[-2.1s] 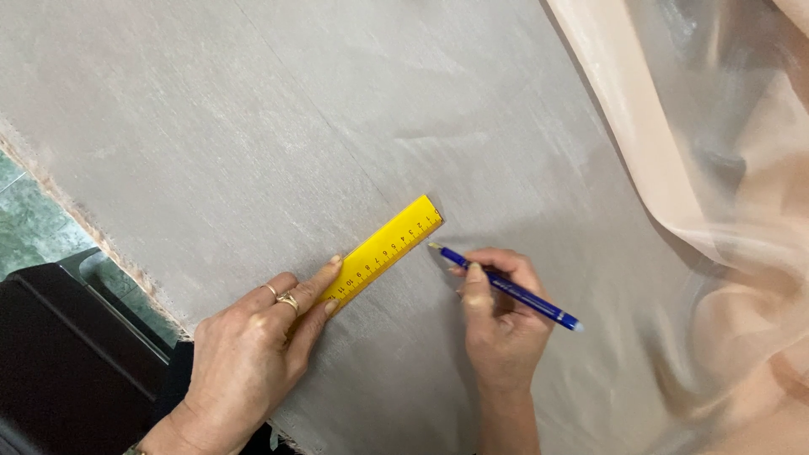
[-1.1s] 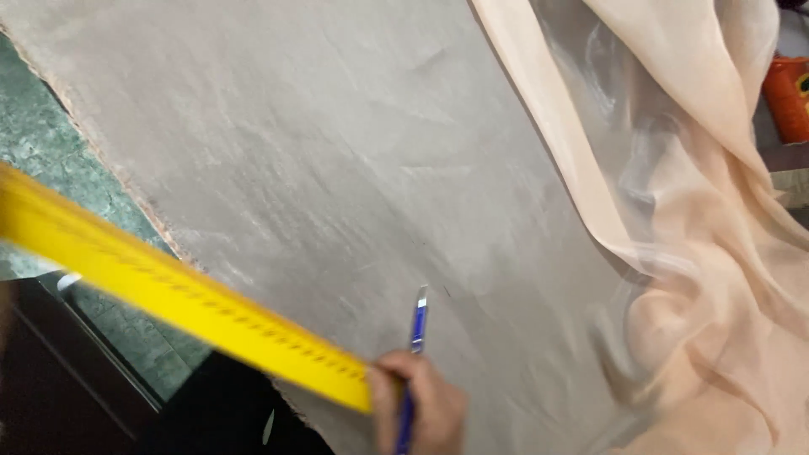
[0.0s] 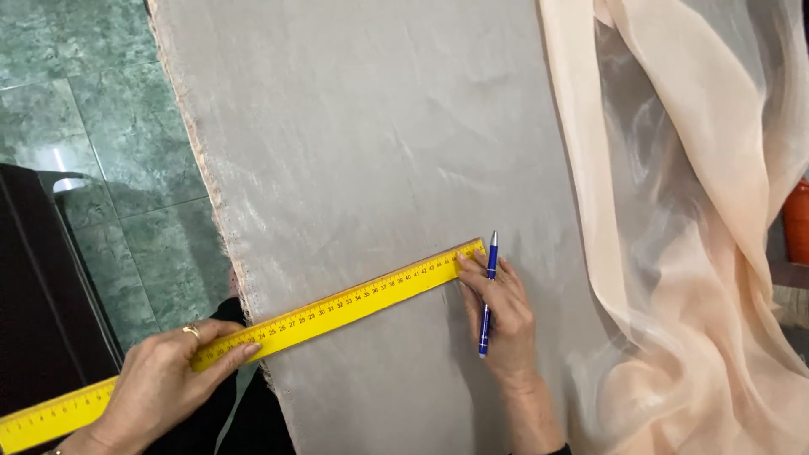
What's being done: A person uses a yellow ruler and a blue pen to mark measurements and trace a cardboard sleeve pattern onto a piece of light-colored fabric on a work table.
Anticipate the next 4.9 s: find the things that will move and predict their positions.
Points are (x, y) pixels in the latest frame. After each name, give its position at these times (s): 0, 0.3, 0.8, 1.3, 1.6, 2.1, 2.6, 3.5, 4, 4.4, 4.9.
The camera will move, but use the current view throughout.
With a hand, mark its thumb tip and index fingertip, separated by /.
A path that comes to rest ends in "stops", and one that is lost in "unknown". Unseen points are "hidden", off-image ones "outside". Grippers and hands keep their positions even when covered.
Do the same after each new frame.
yellow ruler: (272, 335) (278, 331) (275, 331) (277, 329) (280, 326) (282, 326) (283, 326) (289, 323) stops
blue pen: (488, 293) (488, 293) (486, 295) (489, 294) (490, 293) (490, 292) (490, 292) (493, 289) (533, 264) (491, 243) (482, 239)
left hand: (248, 352)/(242, 328) (249, 347)/(245, 323) (247, 347)/(242, 319) (246, 344)/(238, 330) (250, 341)/(242, 329) (249, 341)/(243, 324) (248, 339)/(243, 327) (418, 332)/(441, 295) (442, 324)/(448, 299) stops
right hand: (462, 284)/(461, 275) (464, 284)/(461, 276) (457, 285)/(458, 275) (462, 282)/(462, 274) (461, 282)/(462, 274) (462, 281)/(463, 273) (462, 281)/(464, 272) (470, 277)/(466, 268) (511, 254)/(492, 233) (456, 244)/(450, 247) (448, 242)/(441, 246)

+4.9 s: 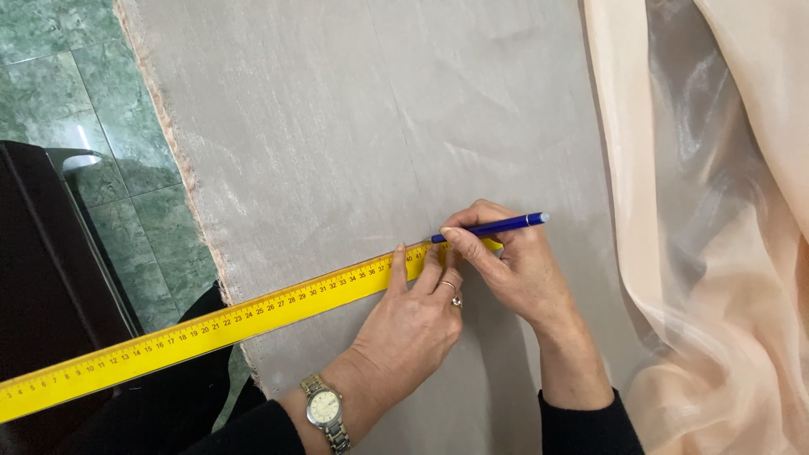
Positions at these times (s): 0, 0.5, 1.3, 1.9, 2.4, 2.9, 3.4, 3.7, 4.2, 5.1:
yellow ruler: (268, 312) (269, 311) (269, 312) (272, 312) (270, 311) (254, 321) (239, 332) (213, 376) (227, 165) (369, 346)
blue pen: (489, 229) (487, 220) (495, 223) (507, 220) (482, 228) (482, 284) (479, 293) (441, 368) (381, 391) (494, 307)
left hand: (444, 319)/(450, 293) (440, 316)/(448, 298) (441, 312)/(449, 292) (441, 310)/(450, 288) (441, 313)/(446, 302) (429, 323)/(441, 298) (136, 324)/(112, 362) (94, 349)/(60, 373) (228, 176)/(215, 137) (383, 369)/(406, 311)
right hand: (447, 231)/(440, 237) (446, 223)/(441, 232) (453, 219)/(451, 233) (468, 214)/(466, 230) (439, 224)/(438, 237) (466, 276)/(453, 250) (461, 279)/(452, 253) (371, 394)/(405, 321) (323, 359)/(359, 340) (467, 277)/(471, 274)

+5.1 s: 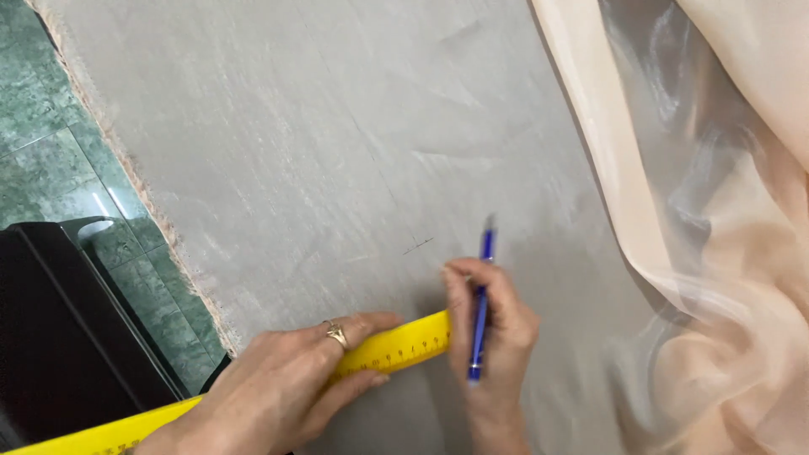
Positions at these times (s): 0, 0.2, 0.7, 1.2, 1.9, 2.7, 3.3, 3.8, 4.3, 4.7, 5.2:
yellow ruler: (367, 359) (330, 278) (340, 273) (341, 270) stops
blue pen: (482, 301) (591, 292) (551, 286) (529, 284) (521, 286) (501, 286) (480, 297) (480, 296) (474, 292) stops
left hand: (384, 379)/(399, 319) (337, 298)/(345, 239) (332, 288)/(342, 242) (334, 284)/(344, 238) stops
right hand: (451, 276)/(454, 273) (583, 267)/(583, 234) (545, 269)/(521, 245) (514, 263)/(499, 247) (500, 264)/(492, 248) (469, 263)/(464, 250) (447, 275)/(441, 270) (446, 272)/(441, 266) stops

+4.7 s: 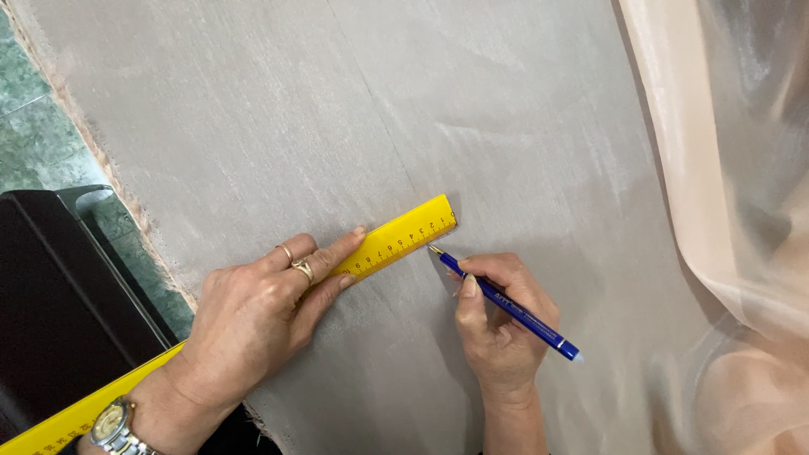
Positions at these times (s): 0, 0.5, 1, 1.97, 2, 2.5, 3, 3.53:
yellow ruler: (349, 263) (350, 263) (351, 259) (406, 446) (433, 437) outside outside outside
blue pen: (506, 302) (507, 304) (517, 301) outside outside outside outside outside
left hand: (343, 279)/(358, 228) (344, 280)/(359, 229) (344, 275)/(359, 224) (391, 132)/(396, 124) (391, 132)/(396, 124) outside outside outside
right hand: (465, 276)/(460, 265) (467, 277)/(461, 269) (475, 272)/(468, 266) outside outside outside outside outside

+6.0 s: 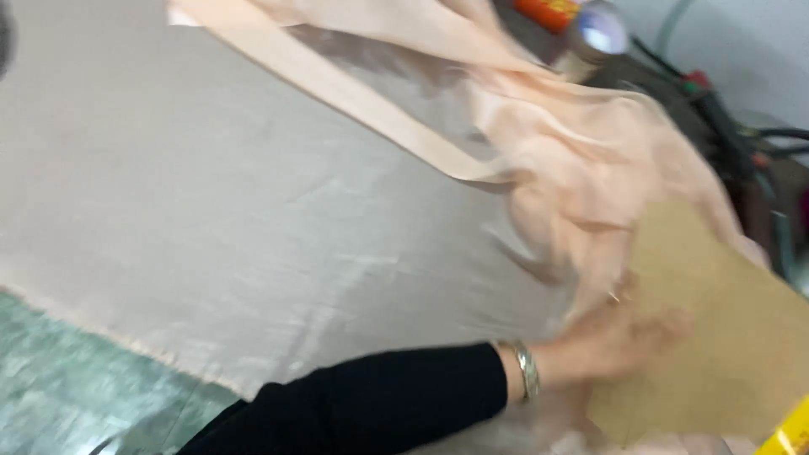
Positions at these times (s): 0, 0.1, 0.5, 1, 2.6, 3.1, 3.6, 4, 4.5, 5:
yellow ruler: hidden hidden (198, 251) (216, 271) hidden hidden (373, 226) (475, 332) (554, 283) (569, 275)
blue pen: hidden hidden (392, 323) (398, 228) (396, 261) (435, 279) (712, 402) (639, 420) outside outside
brown cardboard sleeve pattern: (702, 335) (660, 342) (621, 331) stops
left hand: (678, 310)/(667, 293) (644, 295)/(627, 263) (153, 63)/(201, 93) (207, 297)/(201, 261) unknown

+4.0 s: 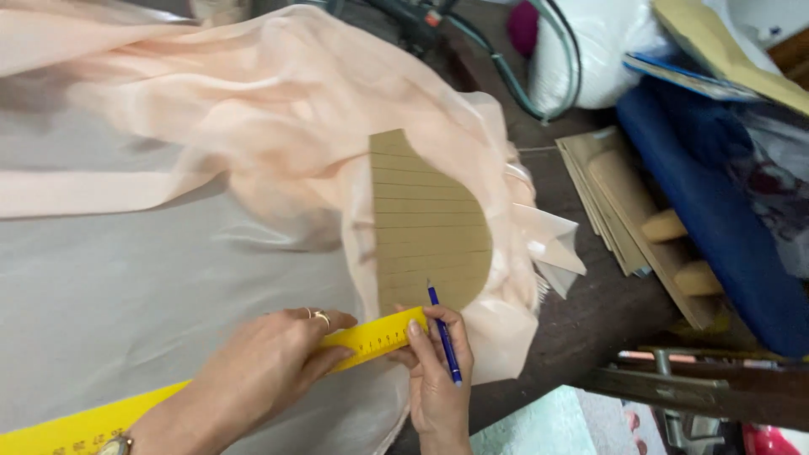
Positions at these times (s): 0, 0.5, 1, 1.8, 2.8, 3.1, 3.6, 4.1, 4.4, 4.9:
yellow ruler: (215, 385) (306, 253) (328, 230) (311, 232) outside outside outside outside outside outside
blue pen: (444, 332) (561, 341) (546, 355) (537, 360) outside outside (274, 430) (292, 424) (295, 407) (320, 390)
left hand: (346, 355)/(349, 327) (319, 262)/(303, 248) (358, 225)/(344, 218) (357, 225)/(346, 221) outside outside outside outside/(45, 360) outside/(42, 363) outside/(47, 356)
right hand: (413, 326)/(424, 313) (543, 323)/(543, 314) (534, 340)/(529, 331) (527, 343)/(522, 337) outside outside (259, 410)/(259, 400) (279, 411)/(287, 400) (284, 406)/(292, 396) (312, 394)/(312, 383)

